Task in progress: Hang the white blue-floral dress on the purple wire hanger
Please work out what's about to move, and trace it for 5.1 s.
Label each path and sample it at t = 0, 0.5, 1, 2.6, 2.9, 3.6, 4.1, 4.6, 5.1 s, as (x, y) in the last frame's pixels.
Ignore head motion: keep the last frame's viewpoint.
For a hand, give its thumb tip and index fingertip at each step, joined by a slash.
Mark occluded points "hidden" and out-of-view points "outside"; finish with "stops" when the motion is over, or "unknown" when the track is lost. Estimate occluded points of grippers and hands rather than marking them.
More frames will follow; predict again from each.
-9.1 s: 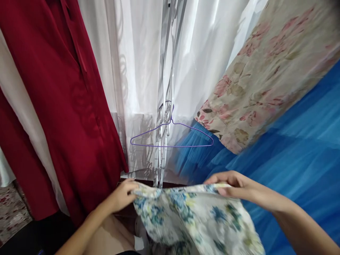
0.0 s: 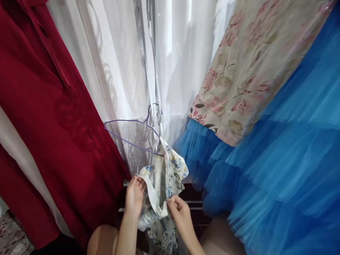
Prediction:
white blue-floral dress: (162, 198) (189, 233) (183, 238) (152, 178) (156, 180) (162, 189) (110, 223) (162, 184) (166, 205)
purple wire hanger: (141, 132) (141, 132) (141, 132) (141, 132) (151, 130) (129, 128) (115, 181) (176, 130) (160, 137)
left hand: (137, 175)/(138, 178) (197, 250)/(202, 229) (165, 237)/(161, 233) (123, 130)/(127, 126) (129, 136)/(130, 138) (121, 139)/(123, 141) unknown

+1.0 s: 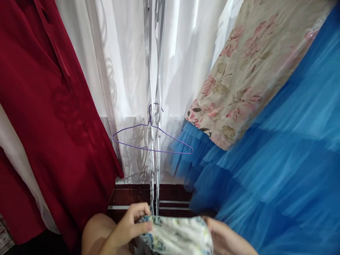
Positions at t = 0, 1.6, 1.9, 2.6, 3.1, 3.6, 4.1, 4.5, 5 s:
white blue-floral dress: (174, 235) (148, 176) (151, 179) (157, 187) (104, 218) (157, 182) (159, 203) (157, 190) (165, 189)
purple wire hanger: (151, 135) (151, 135) (148, 131) (127, 126) (109, 178) (175, 131) (160, 136) (165, 134) (165, 134)
left hand: (156, 234)/(153, 230) (121, 128)/(125, 124) (128, 133)/(128, 135) (119, 137)/(121, 138) unknown
right hand: (203, 213)/(205, 236) (170, 139)/(169, 138) (182, 140)/(182, 146) (168, 126)/(174, 138) (160, 185)/(156, 147) (195, 157)/(195, 146) (199, 167)/(198, 148) (158, 210)/(162, 221) (171, 220)/(170, 232)

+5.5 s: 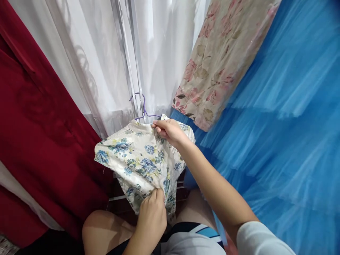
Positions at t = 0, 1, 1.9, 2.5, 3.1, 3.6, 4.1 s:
white blue-floral dress: (149, 164) (158, 169) (165, 211) (180, 197) (139, 164) (138, 166) (136, 167)
purple wire hanger: (145, 117) (145, 117) (145, 117) (145, 117) (145, 117) (145, 124) (146, 125)
left hand: (160, 204)/(166, 204) (108, 149)/(111, 150) (159, 182)/(165, 172) (134, 189)/(130, 187) (111, 134)/(110, 137) (108, 140)/(111, 138) (109, 126)/(112, 121)
right hand: (153, 124)/(154, 131) (153, 158)/(157, 164) (169, 183)/(163, 198) (191, 176)/(193, 181) (158, 140)/(157, 140) (155, 142)/(158, 148) (155, 144)/(159, 150)

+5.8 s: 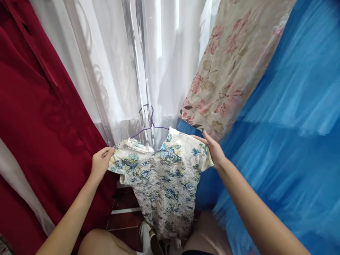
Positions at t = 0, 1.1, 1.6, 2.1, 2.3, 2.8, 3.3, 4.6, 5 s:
white blue-floral dress: (162, 181) hidden (149, 194) (148, 190) (147, 189) (148, 184) (148, 180) (160, 198) (164, 194)
purple wire hanger: (152, 132) hidden (141, 137) stops

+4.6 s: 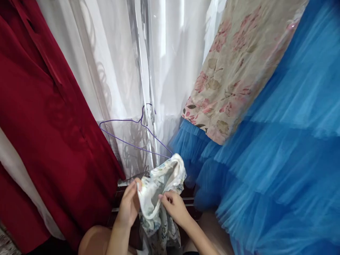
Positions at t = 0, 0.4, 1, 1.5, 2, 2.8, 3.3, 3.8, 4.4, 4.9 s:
white blue-floral dress: (162, 198) (167, 194) (175, 187) (156, 183) (154, 177) (158, 183) (106, 241) (151, 196) (154, 185) (152, 191)
purple wire hanger: (138, 132) (138, 132) (138, 132) (138, 132) (145, 132) (136, 123) (97, 168) (166, 139) (156, 129) (159, 133)
left hand: (140, 184)/(141, 192) (175, 218)/(178, 197) (150, 190)/(150, 185) (115, 161)/(114, 165) (122, 130)/(121, 125) (124, 133)/(125, 135) (128, 152)/(126, 144) (123, 157)/(144, 160) (127, 193)/(124, 180) (137, 213)/(137, 204)

